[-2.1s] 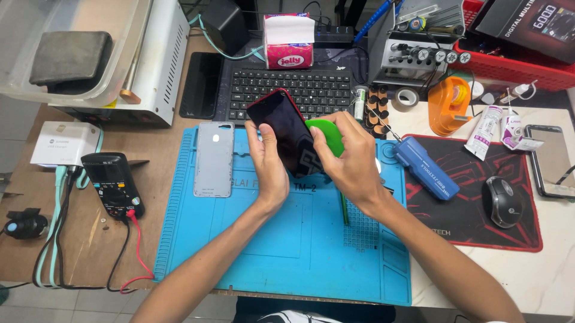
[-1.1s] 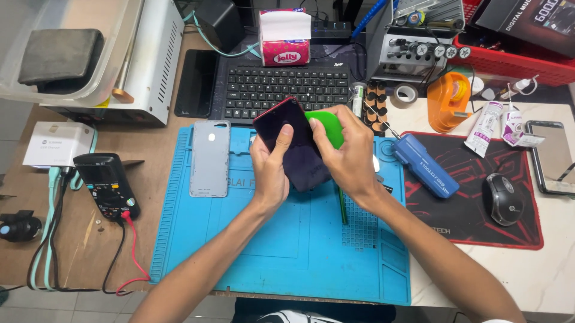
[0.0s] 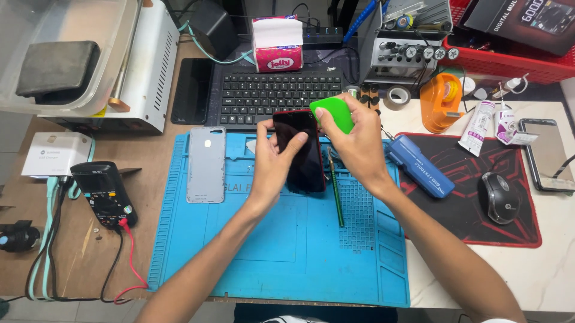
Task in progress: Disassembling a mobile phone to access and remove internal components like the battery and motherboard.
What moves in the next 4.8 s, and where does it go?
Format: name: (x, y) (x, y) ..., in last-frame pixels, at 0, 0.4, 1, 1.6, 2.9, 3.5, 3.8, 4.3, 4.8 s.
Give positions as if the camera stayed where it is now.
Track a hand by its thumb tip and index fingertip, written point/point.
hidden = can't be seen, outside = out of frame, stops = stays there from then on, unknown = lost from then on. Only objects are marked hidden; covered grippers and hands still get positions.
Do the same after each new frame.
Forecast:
smartphone body with black screen and battery: (300, 151) (287, 134) (292, 138) (278, 133) (297, 136) (296, 147) (299, 141) (282, 124) (234, 130)
red phone midframe: hidden hidden hidden hidden hidden hidden hidden (295, 112) (245, 121)
green plastic pry card: (332, 115) (325, 122) (323, 126) (327, 126) (331, 117) (336, 121) (340, 108) (335, 119) (310, 162)
left hand: (310, 137)/(289, 123) (308, 143)/(277, 111) (310, 153)/(287, 115) (301, 140)/(268, 107) (315, 153)/(298, 107) (302, 160)/(311, 118) (313, 159)/(306, 112) (308, 139)/(282, 109) (212, 93)/(264, 94)
right hand: (321, 112)/(319, 109) (313, 118)/(310, 117) (313, 124)/(311, 122) (314, 123)/(310, 118) (319, 111)/(318, 110) (322, 124)/(321, 124) (324, 110)/(323, 111) (322, 117)/(321, 114) (299, 149)/(298, 138)

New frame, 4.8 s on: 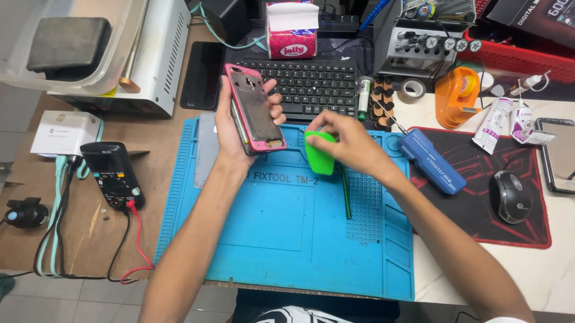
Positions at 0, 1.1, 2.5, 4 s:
smartphone body with black screen and battery: (244, 117) (279, 125) (182, 101) (284, 131)
red phone midframe: (256, 108) (301, 107) (236, 145) (215, 153)
green plastic pry card: (320, 153) (313, 182) stops
left hand: (225, 76)/(276, 81) (295, 120)/(289, 106) (187, 88)/(196, 75) (296, 123)/(302, 108)
right hand: (310, 139)/(309, 127) (303, 125)/(303, 100) (249, 145)/(254, 131) (311, 112)/(305, 104)

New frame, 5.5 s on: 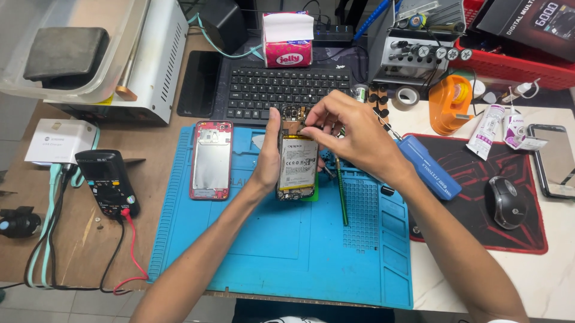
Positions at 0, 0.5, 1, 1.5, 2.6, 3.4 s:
left hand: (270, 117)/(324, 142) (276, 111)/(322, 134) (288, 118)/(327, 139) stops
right hand: (308, 130)/(308, 123) (315, 119)/(311, 113) (319, 122)/(313, 115) (318, 124)/(313, 121) (313, 132)/(318, 137) (311, 129)/(311, 121)

